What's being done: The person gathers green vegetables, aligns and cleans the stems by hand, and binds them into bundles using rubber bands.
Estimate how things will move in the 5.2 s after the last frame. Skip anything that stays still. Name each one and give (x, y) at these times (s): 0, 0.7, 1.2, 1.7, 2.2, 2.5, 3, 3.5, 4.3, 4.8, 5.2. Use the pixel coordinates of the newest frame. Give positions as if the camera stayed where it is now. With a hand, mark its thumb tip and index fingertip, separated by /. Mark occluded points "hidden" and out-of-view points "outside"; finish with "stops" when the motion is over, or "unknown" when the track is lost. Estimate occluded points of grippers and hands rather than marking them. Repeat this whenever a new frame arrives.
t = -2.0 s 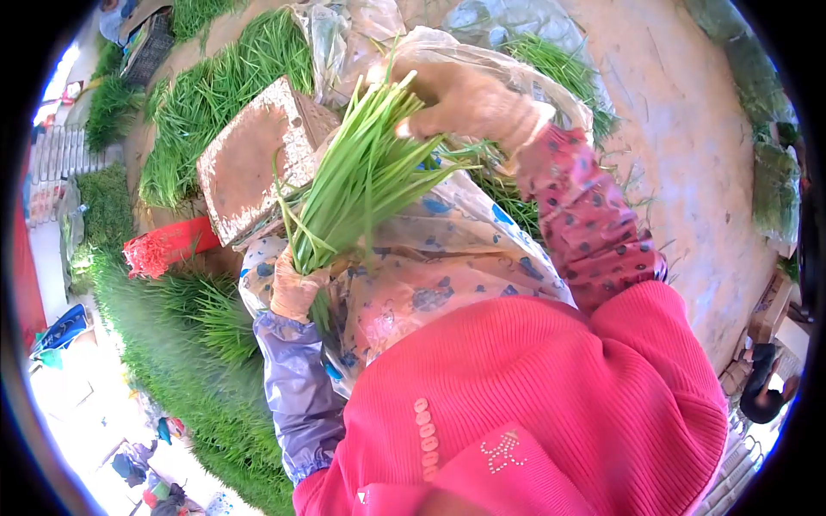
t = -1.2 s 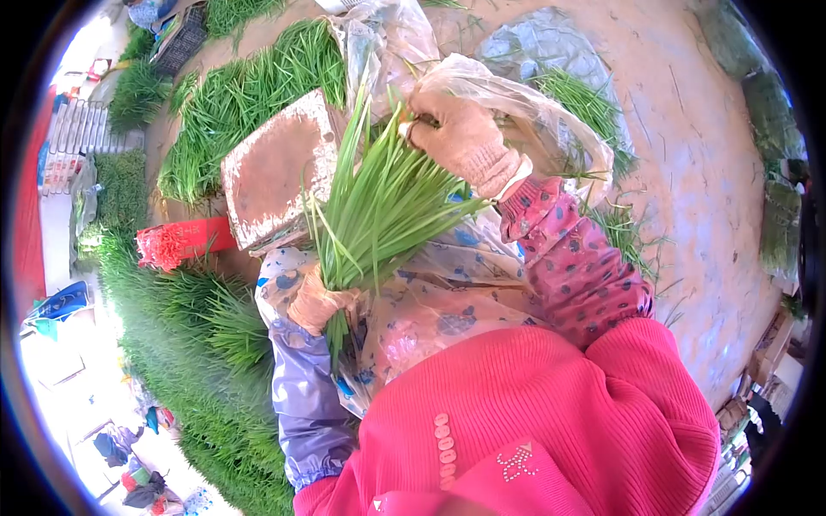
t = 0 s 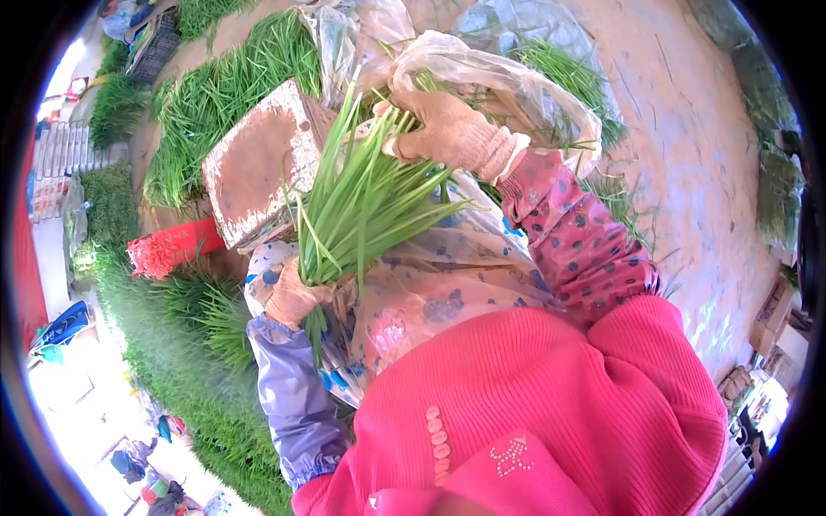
large bunch of green chives with pale stems: (359, 200) (355, 200) (347, 201) (348, 202) (349, 210) (343, 212) (337, 227) (328, 223) (332, 223) (340, 223) (342, 243)
left hand: (334, 285)/(330, 259) (330, 291)/(326, 261) (325, 296)/(320, 265) (329, 304)/(323, 261) (333, 303)/(328, 269) (334, 305)/(331, 279) (326, 302)/(328, 277) (329, 305)/(332, 269) (332, 300)/(332, 275) (335, 297)/(333, 263) (348, 295)/(340, 268)
right hand: (395, 149)/(389, 110) (539, 110)/(535, 101) (444, 117)/(440, 103) (447, 187)/(448, 149) (493, 142)/(481, 135) (407, 156)/(404, 147) (602, 205)/(600, 197) (380, 198)/(366, 191) (371, 202)/(378, 195) (420, 136)/(425, 126) (300, 236)/(300, 243)

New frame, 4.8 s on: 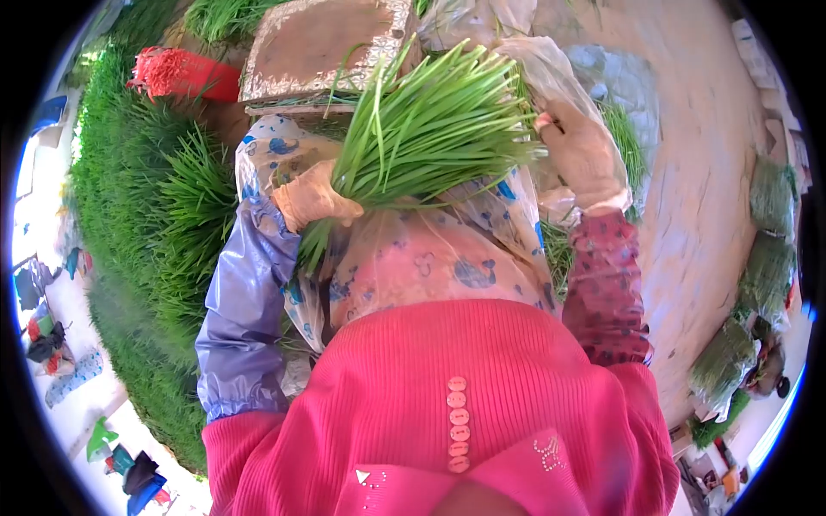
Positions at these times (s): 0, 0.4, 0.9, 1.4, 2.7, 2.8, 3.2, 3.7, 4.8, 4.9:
large bunch of green chives with pale stems: (413, 139) (401, 159) (447, 157) (423, 174) (460, 173) (461, 174) (457, 185) (456, 187) (434, 172) (444, 175)
single green chive stalk: hidden hidden hidden hidden hidden hidden hidden hidden (450, 62) (470, 34)
left hand: (361, 209)/(375, 173) (374, 213)/(383, 182) (357, 199)/(394, 149) (334, 167)/(449, 177) (419, 229)/(432, 122) (419, 227)/(435, 124) (409, 233)/(456, 154) (415, 234)/(456, 171) (424, 192)/(408, 86) (428, 213)/(417, 108)
right hand: (543, 121)/(549, 116) (420, 124)/(401, 130) (588, 160)/(580, 151) (506, 160)/(512, 124) (553, 220)/(550, 215) (565, 231)/(563, 223) (595, 184)/(604, 165) (537, 105)/(524, 106) (482, 64)/(471, 48) (522, 42)/(505, 30)

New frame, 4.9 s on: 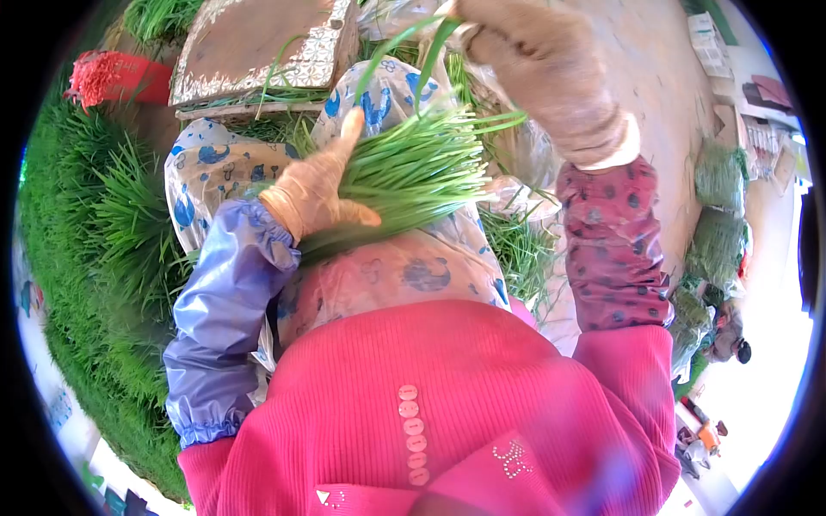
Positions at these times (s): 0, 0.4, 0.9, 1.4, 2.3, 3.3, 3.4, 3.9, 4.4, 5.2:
large bunch of green chives with pale stems: (387, 181) (397, 182) (488, 229) (488, 229) (398, 183) (383, 180) (382, 180) (376, 183) (376, 189) (382, 184)
single green chive stalk: (426, 26) (647, 112) (678, 100) (319, 31) hidden hidden hidden hidden hidden hidden
left hand: (371, 220)/(357, 107) (384, 236)/(364, 136) (584, 226)/(615, 103) (303, 65)/(326, 67) (384, 197)/(375, 164) (337, 157)/(349, 143) (338, 158)/(350, 146) (331, 176)/(336, 151) (332, 165)/(348, 149) (334, 163)/(353, 152)
right hand: (485, 36)/(466, 23) (699, 116)/(694, 99) (762, 97)/(747, 60) (649, 185)/(649, 182) (449, 135)/(449, 126) (484, 141)/(478, 127) (505, 133)/(500, 120) (458, 140)/(439, 113) (452, 114)/(444, 104) (473, 102)/(458, 87)

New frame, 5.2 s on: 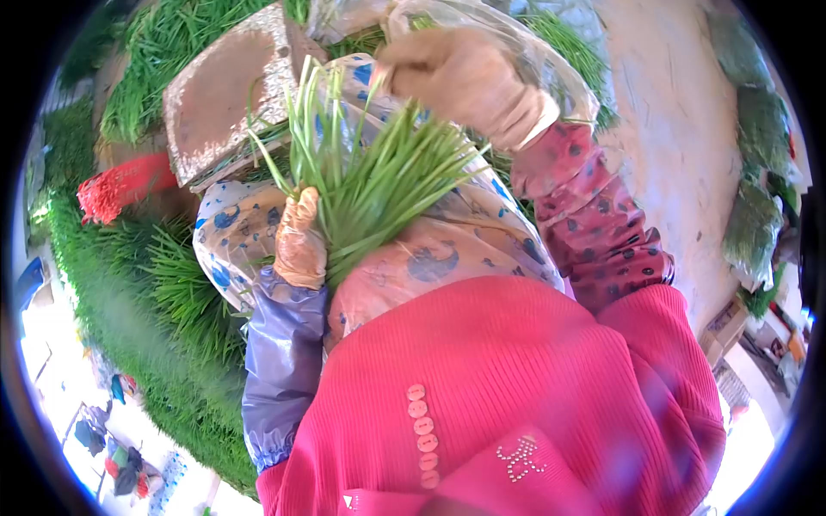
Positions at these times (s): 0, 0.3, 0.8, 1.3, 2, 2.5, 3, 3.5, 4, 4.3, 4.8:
large bunch of green chives with pale stems: (368, 187) (373, 187) (382, 174) (340, 185) (315, 212) (338, 97) hidden (110, 471) (124, 433) (140, 433) (104, 381)
left hand: (308, 192)/(326, 171) (313, 183)/(323, 173) (312, 193)/(343, 159) (370, 244)/(369, 171) (350, 198)/(352, 154) (287, 179)/(290, 158) (276, 229)/(251, 185) (174, 262)/(193, 99) (203, 266)/(232, 130) (281, 227)/(237, 167) (117, 206)/(105, 146)
right hand: (395, 77)/(378, 68) (683, 51)/(675, 54) (461, 200)/(454, 132) (411, 177)/(413, 62) (374, 130)/(364, 80) unknown

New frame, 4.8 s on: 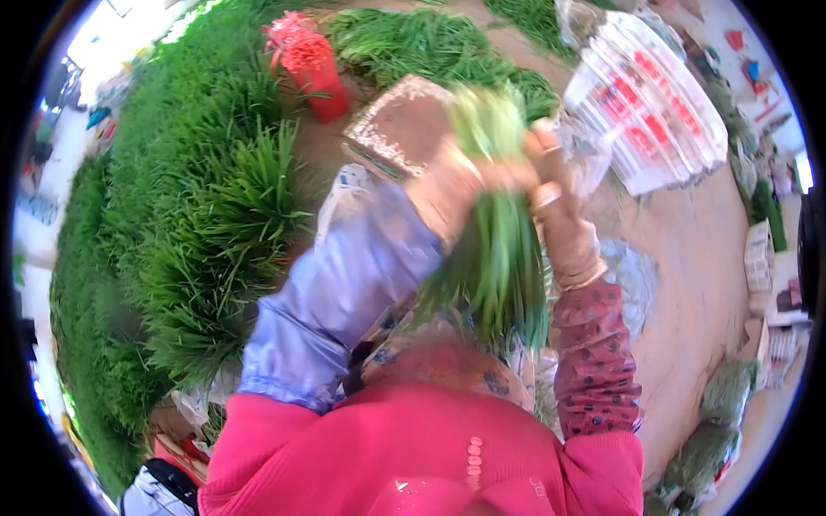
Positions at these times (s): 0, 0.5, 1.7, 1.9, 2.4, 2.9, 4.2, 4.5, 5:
large bunch of green chives with pale stems: (493, 219) (430, 91) (530, 217) (535, 207) (546, 237) (548, 239) (490, 147) (445, 134) (460, 161)
red tie band: hidden hidden hidden hidden (278, 66) (274, 83) (456, 109) stops
left hand: (529, 183)/(526, 134) (478, 51)/(473, 2) (271, 98)/(269, 96) (274, 72)/(266, 73) (282, 63)/(278, 67) (252, 103)/(251, 100) (384, 145)/(387, 144) (385, 179)/(387, 178) (391, 168)/(391, 160)
right hand: (531, 195)/(540, 139) (488, 161)/(538, 72) (508, 207)/(504, 196) (529, 198)/(522, 171) (531, 216)/(539, 198) (539, 228)/(549, 208) (502, 148)/(501, 129) (439, 129)/(448, 116) (519, 129)/(525, 117)

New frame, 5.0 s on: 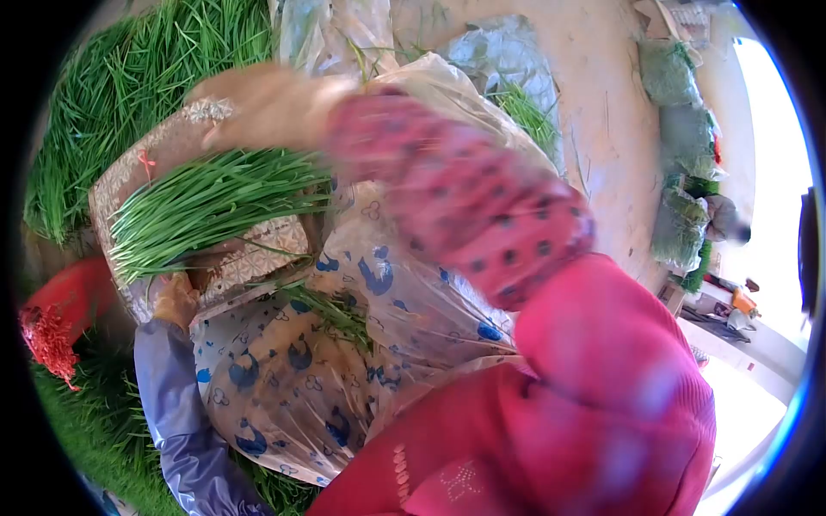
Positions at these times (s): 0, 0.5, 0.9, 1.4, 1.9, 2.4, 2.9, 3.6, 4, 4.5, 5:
small bunch of green chives: hidden (406, 121) (390, 122) (462, 147) (556, 201) (625, 212) (546, 383) (713, 254) (498, 306) (130, 302) outside
left hand: (190, 288)/(181, 280) (189, 304)/(181, 302) (191, 308)/(185, 305) (193, 301)/(186, 297) (184, 294)/(177, 283) (529, 385)/(524, 319) (518, 323)/(544, 268) (614, 334)/(629, 302) (319, 310)/(222, 287) (250, 325)/(174, 292) (296, 440)/(351, 367)
right hand: (212, 130)/(205, 90) (410, 136)/(422, 127) (393, 131)/(409, 116) (451, 125)/(453, 115) (580, 169)/(574, 162) (669, 199)/(671, 181) (558, 443)/(586, 424) (627, 375)/(636, 233) (290, 503)/outside (146, 380)/(141, 362) outside/(249, 496)

